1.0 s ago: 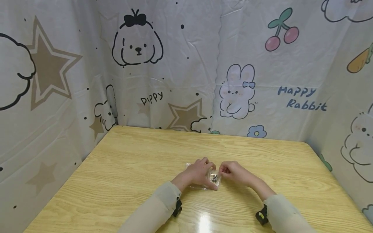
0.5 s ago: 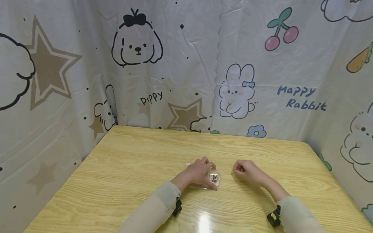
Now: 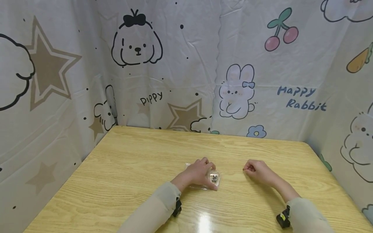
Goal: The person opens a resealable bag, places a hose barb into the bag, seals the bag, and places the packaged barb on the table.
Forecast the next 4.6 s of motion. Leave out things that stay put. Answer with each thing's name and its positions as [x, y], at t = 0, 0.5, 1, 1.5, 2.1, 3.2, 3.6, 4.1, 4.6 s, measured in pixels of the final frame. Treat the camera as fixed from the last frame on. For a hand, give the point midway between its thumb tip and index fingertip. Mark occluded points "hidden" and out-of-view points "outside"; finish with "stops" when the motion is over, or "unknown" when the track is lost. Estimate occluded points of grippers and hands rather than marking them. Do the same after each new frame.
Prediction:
small metal hose barb: [244, 170] [244, 170] [243, 170] [241, 171] [236, 173] [219, 174] [217, 175] hidden hidden
left hand: [215, 177] [215, 178] [215, 178] [215, 177] [215, 178] [215, 177] [215, 177] [216, 175] [213, 168]
right hand: [243, 169] [245, 168] [242, 168] [240, 170] [236, 171] [218, 172] [218, 173] [219, 176] [219, 181]

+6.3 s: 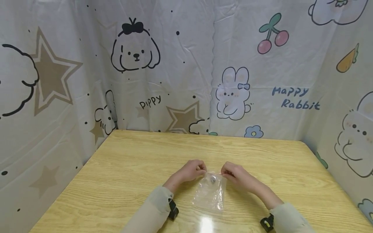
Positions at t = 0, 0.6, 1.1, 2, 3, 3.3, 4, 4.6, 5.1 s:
clear resealable plastic bag: [210, 192] [212, 180] [215, 175] [217, 172] [216, 172] [214, 173] stops
left hand: [205, 170] [205, 156] [205, 153] [206, 153] [205, 156] [203, 156] [201, 154] [203, 156] [204, 157]
right hand: [221, 173] [224, 164] [229, 159] [229, 154] [227, 159] [226, 158] [223, 158] [221, 158] [218, 159]

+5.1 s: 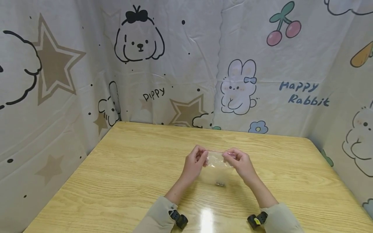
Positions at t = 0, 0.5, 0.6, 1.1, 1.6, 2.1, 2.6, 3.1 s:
right hand: [222, 154] [219, 155] [217, 155] [215, 157] [217, 158] [227, 159] [228, 158] [224, 156]

